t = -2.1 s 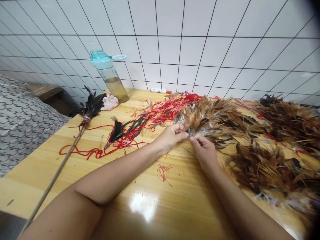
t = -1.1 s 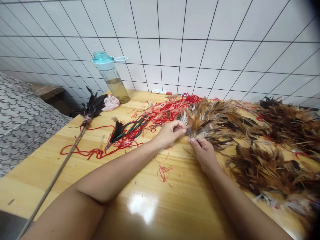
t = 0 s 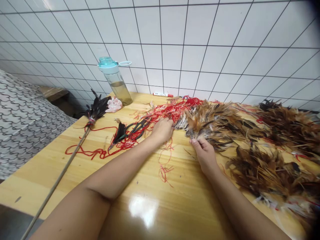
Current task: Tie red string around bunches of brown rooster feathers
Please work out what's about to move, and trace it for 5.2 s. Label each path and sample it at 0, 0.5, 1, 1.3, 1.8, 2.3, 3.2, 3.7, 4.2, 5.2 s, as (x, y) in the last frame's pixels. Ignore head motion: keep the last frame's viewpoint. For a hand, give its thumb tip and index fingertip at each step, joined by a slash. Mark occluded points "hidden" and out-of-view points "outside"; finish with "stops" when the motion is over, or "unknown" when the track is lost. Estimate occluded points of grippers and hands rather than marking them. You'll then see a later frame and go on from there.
left hand: (173, 127)/(172, 128) (181, 127)/(177, 127) (194, 138)/(186, 138) (194, 141)/(185, 141) (192, 134)/(188, 134) (193, 136)/(188, 135) (193, 141)/(187, 139) (193, 139)/(186, 138) (184, 132)/(186, 133) (192, 138)/(189, 138)
right hand: (192, 140)/(189, 142) (193, 139)/(190, 142) (193, 139)/(192, 145) (192, 140)/(191, 145) (192, 139)/(190, 141) (192, 139)/(190, 141) (190, 142)/(193, 150) (189, 142)/(190, 148) (191, 140)/(191, 145) (191, 140)/(190, 144)

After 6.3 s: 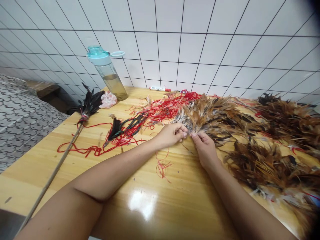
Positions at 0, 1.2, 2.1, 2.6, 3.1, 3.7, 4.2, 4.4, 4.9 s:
left hand: (186, 135)/(187, 134) (187, 135)/(185, 137) (190, 138)/(189, 141) (189, 138)/(184, 140) (189, 134)/(184, 135) (191, 135)/(188, 134) (194, 139)/(189, 138) stops
right hand: (192, 133)/(189, 136) (187, 137)/(191, 144) (191, 139)/(188, 144) (189, 140)/(185, 143) (187, 137)/(184, 139) (188, 136)/(186, 141) (187, 139)/(188, 144) (188, 137)/(189, 145) (186, 138)/(186, 144)

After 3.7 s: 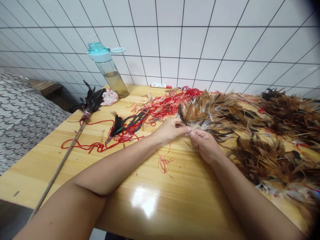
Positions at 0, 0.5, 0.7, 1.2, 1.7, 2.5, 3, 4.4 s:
bunch of brown rooster feathers: (200, 113) (203, 113) (202, 113) (202, 113) (205, 113) (215, 109) (212, 109) (211, 111)
left hand: (193, 131)/(190, 129) (196, 134)/(191, 133) (195, 134)/(192, 134) (195, 133)/(190, 133) (194, 136)/(189, 135) (185, 113)/(182, 115) (185, 112)/(181, 116) (204, 124)/(196, 126)
right hand: (190, 132)/(188, 136) (189, 134)/(190, 139) (190, 133)/(191, 140) (188, 133)/(188, 140) (191, 137)/(184, 140) (207, 124)/(205, 129) (207, 123)/(204, 131) (203, 128)/(198, 133)

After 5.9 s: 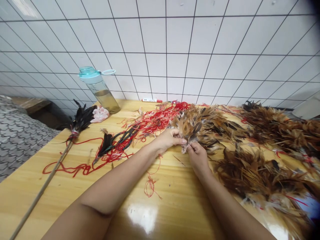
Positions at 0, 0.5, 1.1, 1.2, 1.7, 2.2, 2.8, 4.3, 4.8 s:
left hand: (189, 143)/(183, 140) (190, 143)/(184, 142) (190, 143)/(185, 144) (190, 146)/(185, 146) (186, 134)/(180, 134) (188, 140)/(182, 140) (188, 143)/(182, 143) (188, 137)/(183, 138) (187, 136)/(182, 137)

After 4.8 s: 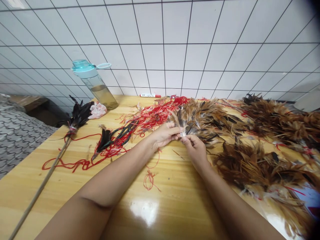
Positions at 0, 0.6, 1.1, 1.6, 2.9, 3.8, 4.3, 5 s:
left hand: (186, 129)/(181, 131) (186, 131)/(181, 132) (186, 137)/(182, 138) (187, 134)/(182, 138) (190, 138)/(182, 140) (189, 134)/(182, 136) stops

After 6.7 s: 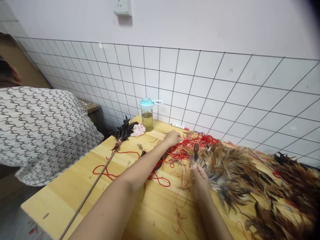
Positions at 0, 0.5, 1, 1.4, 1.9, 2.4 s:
left hand: (178, 139)/(179, 139) (179, 136)/(179, 137) (180, 138)/(180, 138) (173, 126)/(171, 126) (166, 132)/(166, 132) (172, 134)/(170, 133)

